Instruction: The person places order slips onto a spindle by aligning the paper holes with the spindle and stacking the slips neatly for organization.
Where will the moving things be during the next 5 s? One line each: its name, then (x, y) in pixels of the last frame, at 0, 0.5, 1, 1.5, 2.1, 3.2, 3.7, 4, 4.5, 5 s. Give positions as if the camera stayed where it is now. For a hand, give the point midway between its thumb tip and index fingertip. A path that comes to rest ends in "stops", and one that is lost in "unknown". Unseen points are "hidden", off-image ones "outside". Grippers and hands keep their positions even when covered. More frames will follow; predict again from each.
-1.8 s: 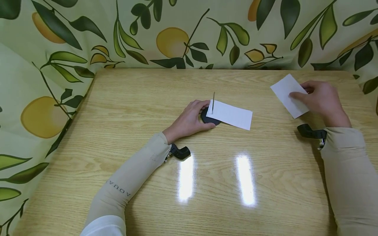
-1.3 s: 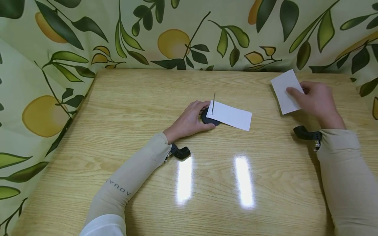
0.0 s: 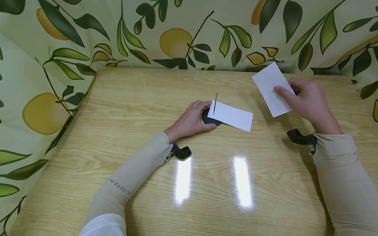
white paper order slip: (274, 89) (269, 90) (263, 92) (259, 97) (255, 102) (248, 88) (244, 90) stops
left hand: (216, 114) (216, 110) (217, 96) (227, 88) (231, 92) (218, 94) stops
right hand: (283, 90) (278, 91) (273, 94) (269, 99) (265, 105) (278, 91) (273, 93) stops

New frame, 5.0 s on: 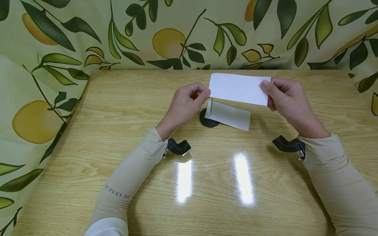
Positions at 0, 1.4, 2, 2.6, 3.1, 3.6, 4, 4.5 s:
white paper order slip: (239, 89) (237, 91) (237, 92) (237, 94) (236, 98) (235, 100) (234, 102) (233, 104)
left hand: (211, 94) (210, 94) (210, 95) (210, 98) (211, 100) (210, 103) (210, 105) (210, 108)
right hand: (269, 91) (266, 93) (265, 94) (264, 95) (265, 99) (262, 101) (261, 102) (259, 104)

